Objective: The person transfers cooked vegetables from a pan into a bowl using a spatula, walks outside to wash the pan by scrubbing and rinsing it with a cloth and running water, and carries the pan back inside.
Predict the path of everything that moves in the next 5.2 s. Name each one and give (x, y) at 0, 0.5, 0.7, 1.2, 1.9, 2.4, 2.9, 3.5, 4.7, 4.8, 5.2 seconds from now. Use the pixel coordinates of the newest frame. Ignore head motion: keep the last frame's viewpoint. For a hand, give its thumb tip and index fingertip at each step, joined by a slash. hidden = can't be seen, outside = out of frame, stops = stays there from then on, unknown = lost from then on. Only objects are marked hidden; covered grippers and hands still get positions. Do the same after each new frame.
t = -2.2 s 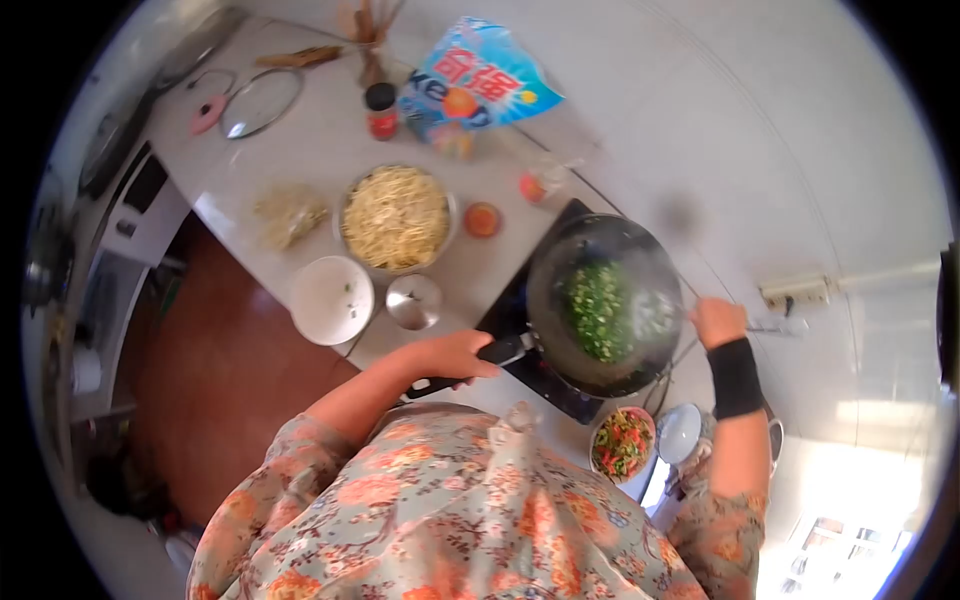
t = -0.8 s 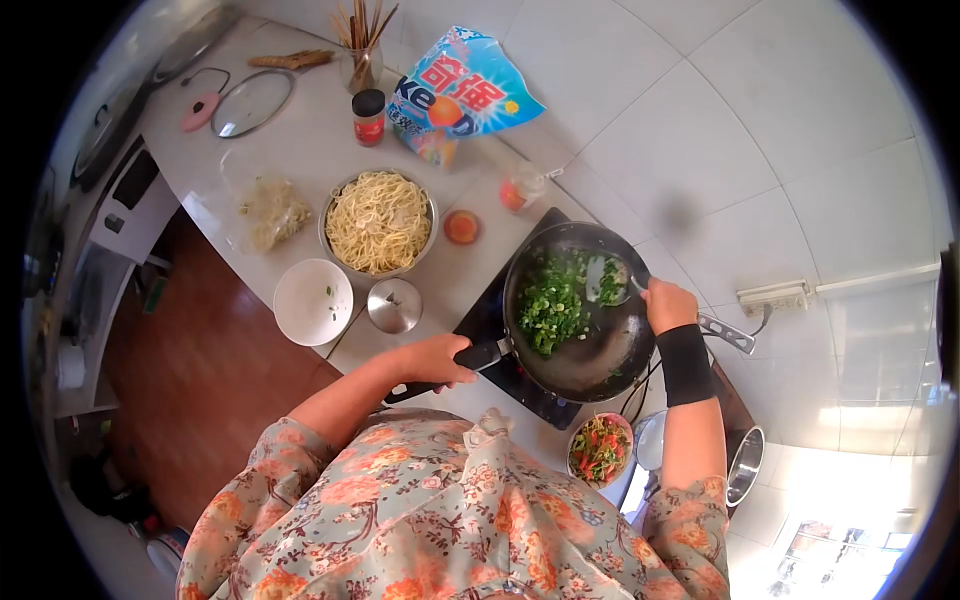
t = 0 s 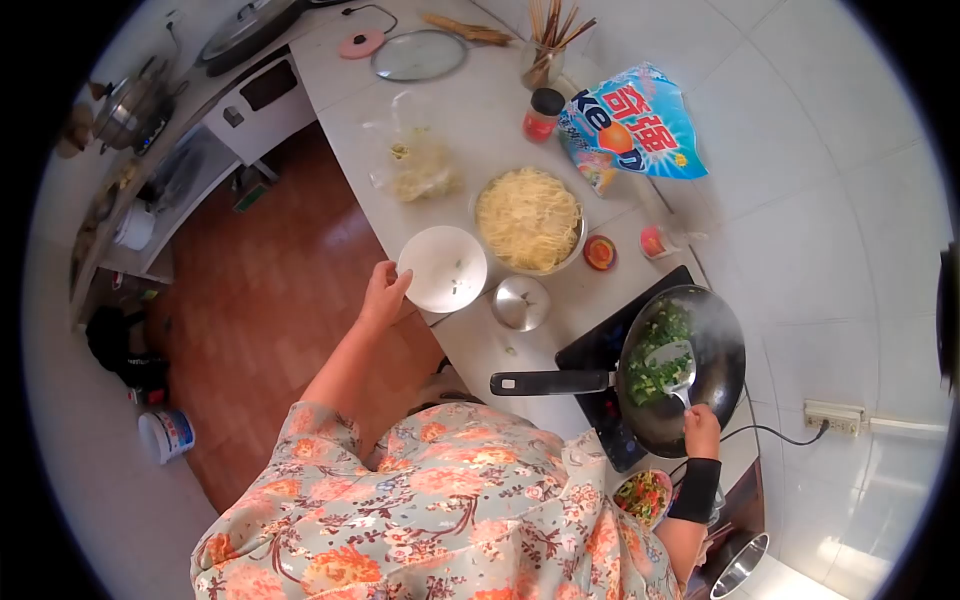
black wok with long handle: (679, 371) (679, 371) (679, 371) (679, 371) (679, 371) (679, 371) (679, 371) (679, 371) (679, 368) (679, 365) (628, 321)
metal spatula: (684, 396) (674, 398) (677, 403) (678, 416) (678, 416) (678, 416) (678, 416) (678, 416) (700, 357) (693, 343) (624, 342)
white bowl: (441, 268) (452, 304) (452, 329) (487, 356) stops
steel bowl of noodles: (530, 220) (530, 220) (530, 220) (530, 220) (530, 219) (537, 182) (535, 168) stops
small lidded steel pot: (519, 303) (519, 303) (519, 303) (519, 303) (519, 303) (519, 303) (556, 305) (591, 284) (595, 294) (595, 294) hidden
left hand: (406, 277)/(400, 268) (423, 318)/(436, 288) (421, 337)/(436, 308) (464, 361)/(479, 333) (502, 247)/(511, 248) (503, 210)/(507, 208) (548, 328)/(583, 291) (580, 297)/(600, 262) (610, 431)/(606, 427) (606, 438)/(603, 434) (529, 429)/(525, 425)
right hand: (690, 413)/(692, 415) (676, 423)/(684, 413) (680, 409)/(693, 392) (602, 375)/(608, 359) (603, 401)/(604, 391) (613, 420)/(613, 414) (636, 434)/(636, 429) (634, 459)/(635, 453) (708, 395)/(712, 368) (701, 382)/(706, 354) (637, 398)/(632, 362)

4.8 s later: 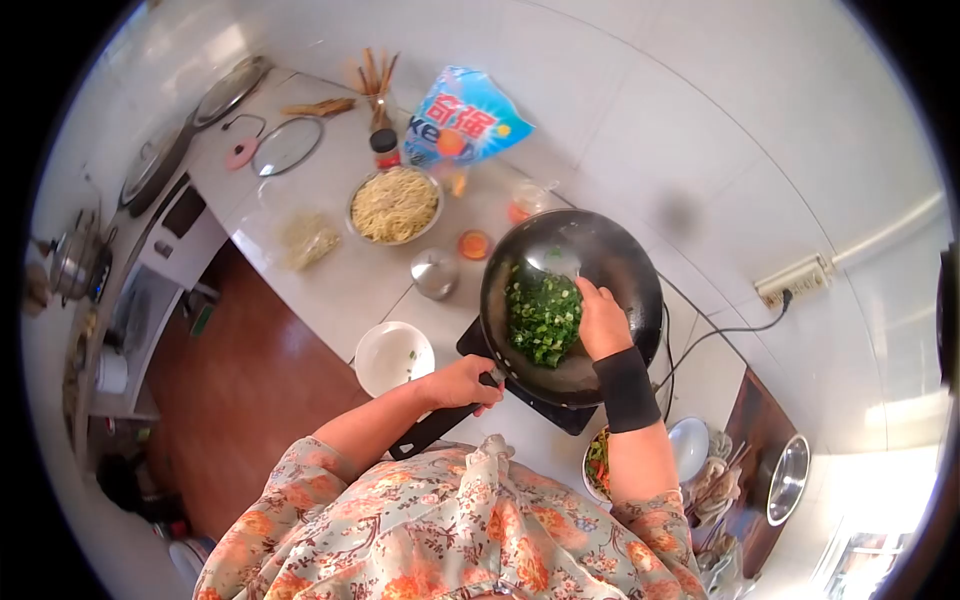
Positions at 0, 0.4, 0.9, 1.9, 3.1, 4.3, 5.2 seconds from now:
black wok with long handle: (570, 306) (485, 285) (377, 298) (377, 283) (406, 278) (416, 267) (411, 271)
metal spatula: (574, 279) (481, 301) (378, 263) (424, 345) (446, 376) (439, 372) (426, 366)
left hand: (504, 396)/(500, 394) (415, 406)/(412, 405) (311, 412)/(307, 410) (316, 396)/(312, 393) (319, 383)/(320, 371) (326, 378)/(328, 365) (319, 375)/(321, 362)
right hand: (593, 310)/(583, 280) (501, 342)/(481, 312) (379, 294)/(367, 270) (412, 367)/(410, 344) (433, 405)/(437, 380) (426, 400)/(426, 387) (413, 392)/(415, 379)

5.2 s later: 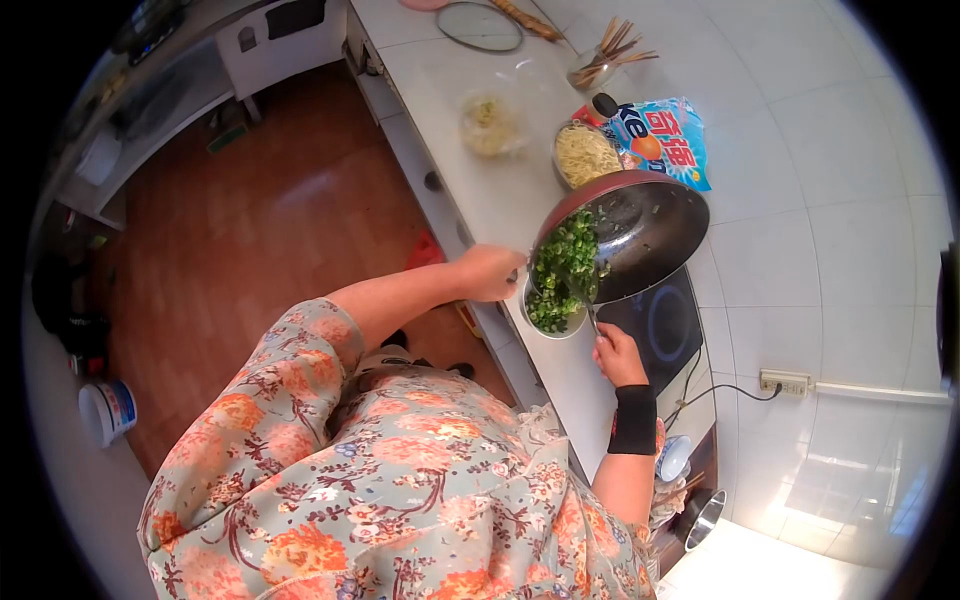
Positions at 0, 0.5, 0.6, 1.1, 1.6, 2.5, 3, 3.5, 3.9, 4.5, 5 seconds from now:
black wok with long handle: (619, 238) (624, 240) (624, 237) (626, 236) (622, 230) (624, 234) (627, 233) (630, 236) (632, 235) (629, 219) (634, 228)
metal spatula: (594, 319) (604, 306) (601, 310) (596, 329) (628, 301) (611, 288) (596, 296) (599, 308) (596, 323) (598, 324) (613, 280)
left hand: (514, 283)/(516, 269) (513, 279)/(513, 271) (512, 278)/(513, 270) (511, 273)/(514, 264) (506, 271)/(509, 259) (509, 274)/(511, 264) (514, 274)/(516, 265) (516, 274)/(519, 266) (519, 271)/(520, 263) (518, 263)/(522, 250) (521, 269)/(526, 257)
right hand: (601, 340)/(597, 329) (611, 320)/(607, 310) (607, 324)/(603, 315) (599, 361)/(596, 352) (626, 324)/(629, 313) (613, 304)/(611, 291) (600, 313)/(600, 300) (605, 324)/(605, 316) (600, 345)/(600, 336) (600, 358)/(600, 349) (617, 303)/(616, 283)

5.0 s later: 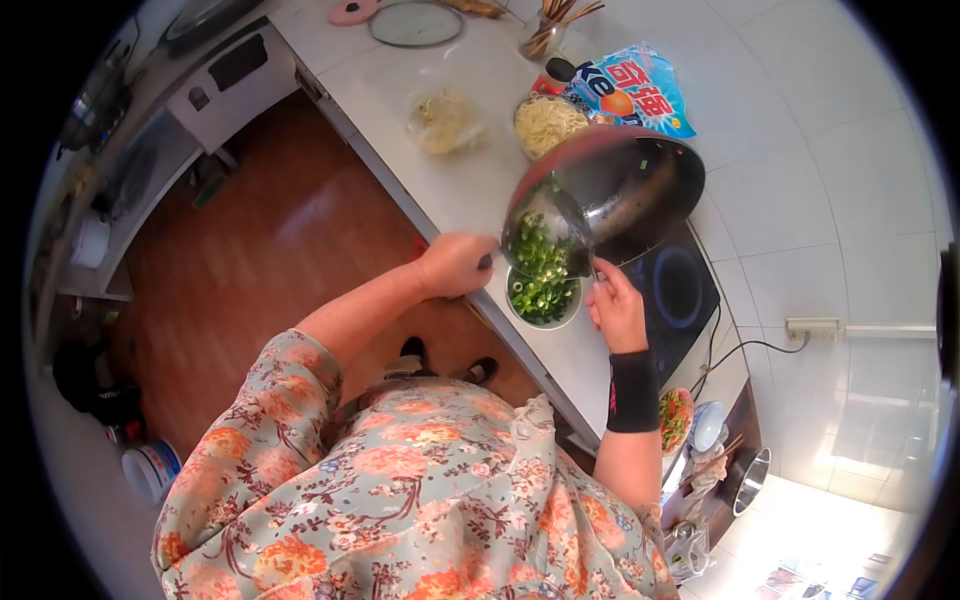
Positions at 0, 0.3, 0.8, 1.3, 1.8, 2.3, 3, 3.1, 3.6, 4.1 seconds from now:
black wok with long handle: (605, 198) (609, 202) (611, 207) (612, 196) (616, 196) (621, 210) (614, 194) (614, 197) (617, 192) (631, 203)
metal spatula: (591, 261) (574, 276) (581, 289) (600, 301) (596, 286) (589, 287) (638, 233) (641, 201) (612, 252) (587, 288)
right hand: (598, 285)/(595, 264) (589, 291)/(580, 271) (594, 307)/(586, 288) (611, 330)/(609, 310) (609, 313)/(602, 294) (600, 320)/(598, 300) (633, 271)/(635, 249) (638, 235)/(642, 212) (612, 280)/(610, 258) (594, 312)/(587, 293)

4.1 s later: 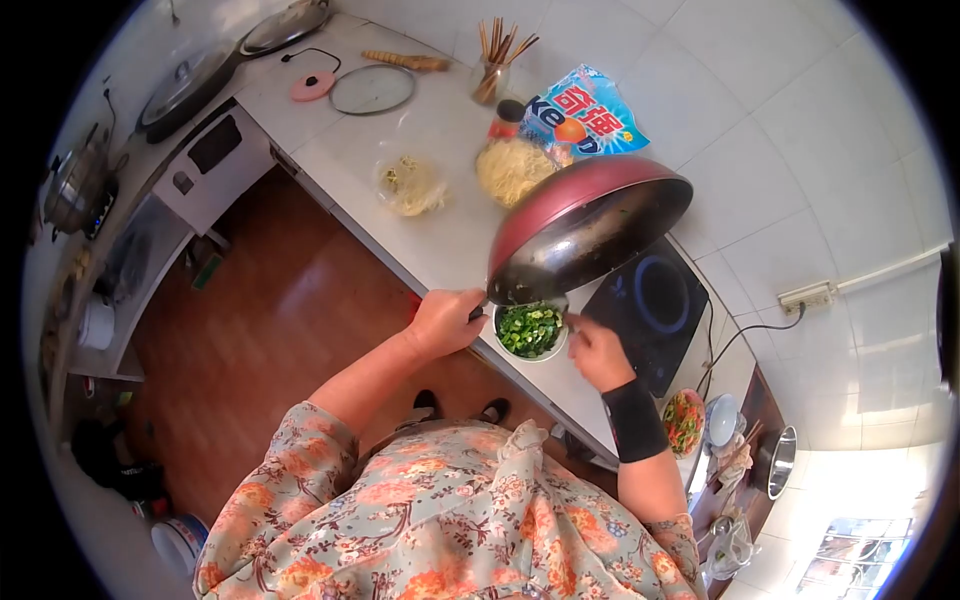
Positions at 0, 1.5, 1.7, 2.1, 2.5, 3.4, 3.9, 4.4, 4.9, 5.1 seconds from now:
black wok with long handle: (588, 228) (536, 185) (536, 194) (549, 192) (592, 195) (711, 413) outside outside outside outside
metal spatula: (564, 315) (553, 346) (542, 336) (536, 328) (536, 317) (615, 426) (615, 426) hidden hidden hidden
left hand: (484, 318)/(481, 303) (473, 305)/(466, 297) (479, 314)/(476, 310) (496, 314)/(492, 309) (530, 304)/(524, 302) (609, 448)/(612, 439) outside outside outside outside
right hand: (574, 336)/(566, 320) (558, 363)/(565, 347) (562, 340)/(566, 339) (554, 333)/(549, 326) (558, 323)/(556, 313) (602, 557)/(601, 550) outside outside outside outside

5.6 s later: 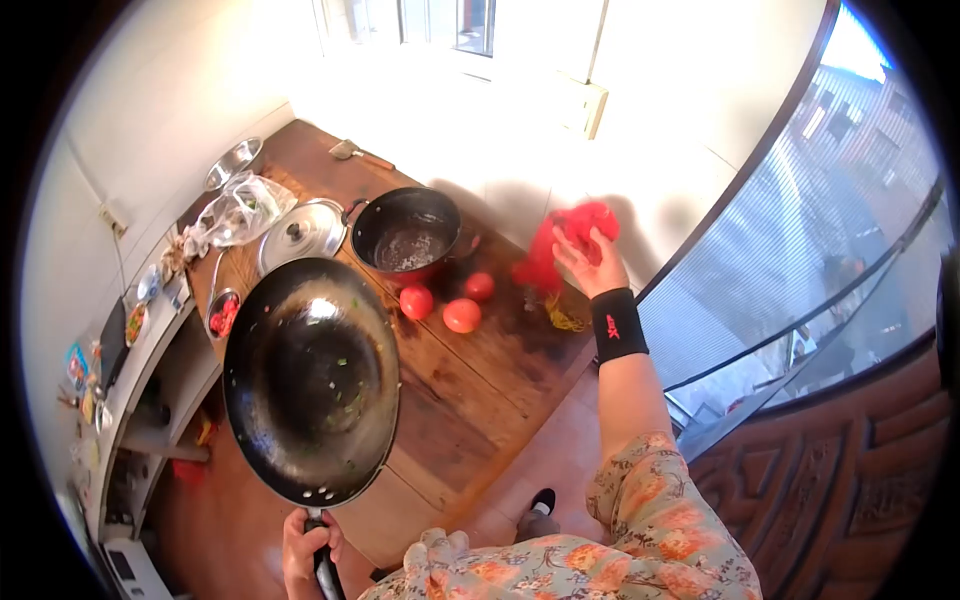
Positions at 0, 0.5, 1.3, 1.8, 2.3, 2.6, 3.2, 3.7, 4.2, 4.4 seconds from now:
black wok with long handle: (312, 381) (506, 379) (797, 353) (828, 300) (808, 249) (788, 219) (768, 201) (779, 205) (785, 217) (802, 221)
red mesh cloth: (567, 240) (730, 316) (825, 337) (848, 353) (820, 344) (805, 342) (807, 290) (803, 319) (821, 291) (824, 284)
mesh door curtain: (810, 255) (810, 255) (883, 293) (912, 322) (907, 397) hidden hidden hidden hidden hidden
left hand: (328, 535)/(329, 523) (496, 551)/(491, 536) (766, 416)/(762, 414) (806, 326)/(802, 326) (794, 271)/(790, 272) (785, 242)/(782, 243) (767, 218)/(765, 218) (776, 217)/(774, 217) (783, 223)/(782, 223) (799, 226)/(798, 225)
right hand: (597, 230)/(586, 220) (757, 310)/(745, 291) (832, 335)/(837, 322) (857, 352)/(865, 348) (832, 344)/(837, 341) (807, 342)/(806, 340) (812, 284)/(810, 288) (805, 318)/(804, 317) (820, 284)/(819, 285) (825, 286)/(823, 286)

